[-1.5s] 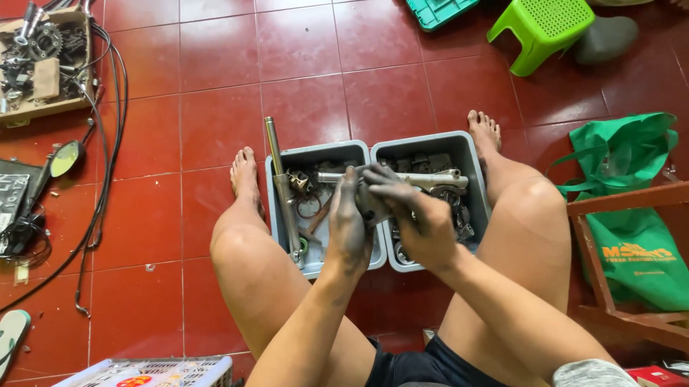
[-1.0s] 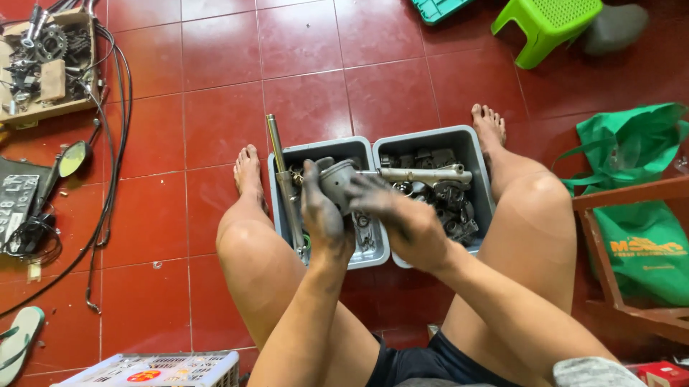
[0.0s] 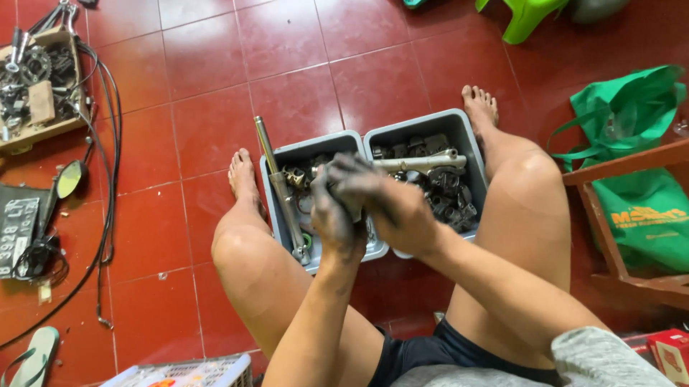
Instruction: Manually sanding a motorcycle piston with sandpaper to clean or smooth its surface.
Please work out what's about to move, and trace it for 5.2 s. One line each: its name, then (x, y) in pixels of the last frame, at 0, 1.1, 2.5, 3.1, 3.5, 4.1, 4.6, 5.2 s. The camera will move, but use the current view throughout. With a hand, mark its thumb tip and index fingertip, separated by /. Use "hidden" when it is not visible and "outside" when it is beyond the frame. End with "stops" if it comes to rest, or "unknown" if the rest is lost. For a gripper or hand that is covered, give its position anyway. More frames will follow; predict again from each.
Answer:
grey metal piston: (344, 193) (336, 181) (351, 180) (330, 207) (332, 210) (324, 238) (321, 249) (321, 249)
grey metal piston: hidden hidden hidden (431, 230) (431, 230) (431, 230) (431, 230) (447, 192)
dark sandpaper piece: (379, 206) (383, 241) (419, 162) (442, 142) (360, 260) (422, 191) (463, 207) (482, 184)
left hand: (324, 167)/(339, 165) (300, 150)/(324, 145) (317, 169)/(344, 162) (351, 209)/(336, 191) (338, 213)/(330, 197) (346, 245)/(336, 226) (403, 228)/(403, 218) (438, 230)/(439, 225)
right hand: (351, 189)/(330, 182) (354, 222)/(330, 230) (367, 200)/(366, 176) (410, 146)/(408, 138) (340, 253)/(318, 237) (426, 196)/(431, 201) (468, 206)/(472, 221) (487, 187)/(481, 189)

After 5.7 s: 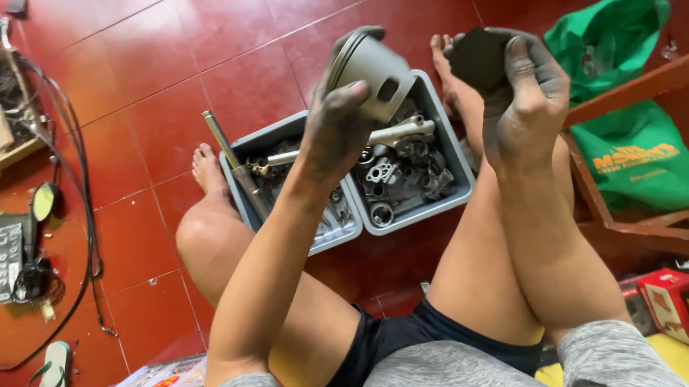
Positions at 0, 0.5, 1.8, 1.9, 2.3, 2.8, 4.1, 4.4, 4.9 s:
grey metal piston: (371, 77) (243, 172) (266, 196) (241, 188) (241, 197) (240, 198) (264, 196) (254, 205) (236, 202)
dark sandpaper piece: (480, 59) (374, 82) (299, 191) (282, 243) (300, 198) (298, 231) (311, 251) (308, 218) (355, 144)
left hand: (366, 89)/(379, 33) (216, 158)/(252, 140) (309, 192)/(270, 166) (265, 187)/(252, 165) (295, 196)/(247, 167) (292, 198)/(249, 166) (305, 200)/(274, 177) (310, 206)/(269, 175) (236, 194)/(255, 155)
right hand: (514, 42)/(480, 39) (396, 62)/(378, 65) (275, 184)/(256, 166) (266, 236)/(237, 222) (257, 190)/(242, 176) (265, 231)/(235, 211) (288, 248)/(263, 235) (280, 212)/(261, 196) (325, 126)/(314, 130)

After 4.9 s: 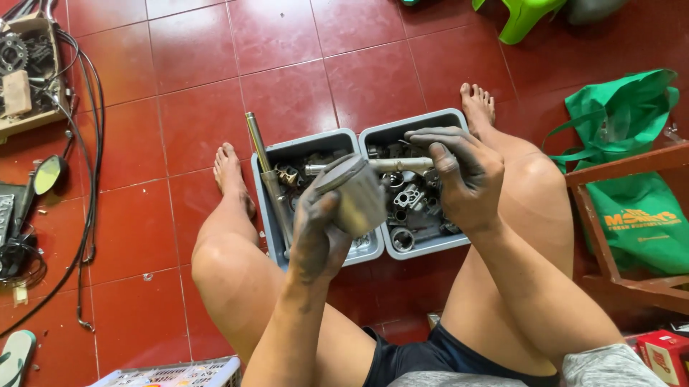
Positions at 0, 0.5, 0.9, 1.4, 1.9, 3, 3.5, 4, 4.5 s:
grey metal piston: (353, 193) (358, 192) (358, 190) (353, 192) (357, 196) (353, 196) (364, 196) (311, 169) (323, 175)
dark sandpaper piece: (458, 159) (439, 178) (419, 210) (409, 243) (411, 215) (416, 252) (416, 260) (454, 155) (422, 145)
left hand: (340, 187)/(355, 154) (398, 200)/(360, 155) (392, 204)/(359, 155) (373, 210)/(361, 173) (392, 209)/(364, 170) (380, 209)/(362, 175) (391, 214)/(378, 183) (309, 167)/(300, 144) (304, 158)/(313, 147)
right hand: (435, 138)/(414, 141) (415, 156)/(397, 155) (387, 186)/(372, 180) (372, 231)/(350, 219) (379, 201)/(362, 189) (378, 241)/(351, 230) (373, 251)/(350, 238) (445, 141)/(420, 143) (424, 127)/(414, 124)

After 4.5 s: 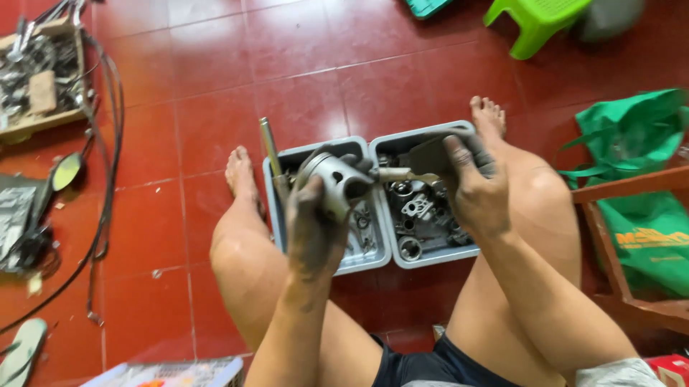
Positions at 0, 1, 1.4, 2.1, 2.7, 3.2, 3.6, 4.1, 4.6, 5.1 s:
grey metal piston: (336, 183) (361, 182) (361, 190) (344, 181) (353, 184) (389, 209) (392, 212) (398, 215) (353, 183) (350, 181)
dark sandpaper piece: (434, 157) (406, 184) (430, 191) (414, 169) (416, 168) (409, 193) (416, 197) (425, 195) (429, 166) (423, 162)
left hand: (319, 166)/(327, 155) (386, 179)/(354, 156) (370, 187)/(347, 166) (310, 169)/(329, 164) (323, 168)/(340, 165) (373, 191)/(376, 182) (375, 202)/(379, 186) (381, 204)/(384, 188) (333, 171)/(346, 174) (323, 166)/(352, 170)
right hand: (435, 140)/(426, 137) (386, 198)/(379, 192) (385, 199)/(417, 204) (416, 161)/(413, 148) (409, 170)/(419, 163) (395, 198)/(397, 190) (393, 199)/(392, 191) (401, 198)/(421, 198) (421, 168)/(449, 186) (419, 164)/(425, 151)

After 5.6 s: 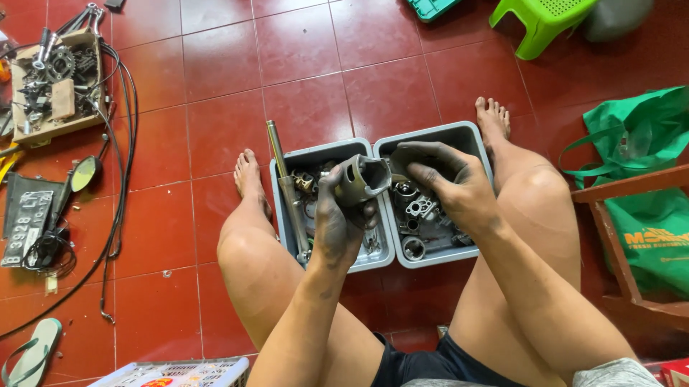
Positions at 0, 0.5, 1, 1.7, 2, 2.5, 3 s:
grey metal piston: (361, 180) (367, 182) (374, 188) (362, 188) (369, 194) (335, 179) (355, 179)
dark sandpaper piece: (409, 163) (437, 180) (403, 194) (407, 190) (402, 198) (426, 160) (416, 166)
left hand: (338, 168)/(363, 169) (347, 169)/(366, 167) (348, 168)/(363, 170) (347, 168)/(358, 166) (339, 172)/(363, 167) (303, 157)/(328, 159) (328, 165)/(345, 168)
right hand: (406, 165)/(401, 149) (405, 179)/(396, 157) (392, 213)/(378, 195) (381, 220)/(377, 211) (383, 221)/(375, 215) (412, 165)/(410, 159) (404, 166)/(404, 160)

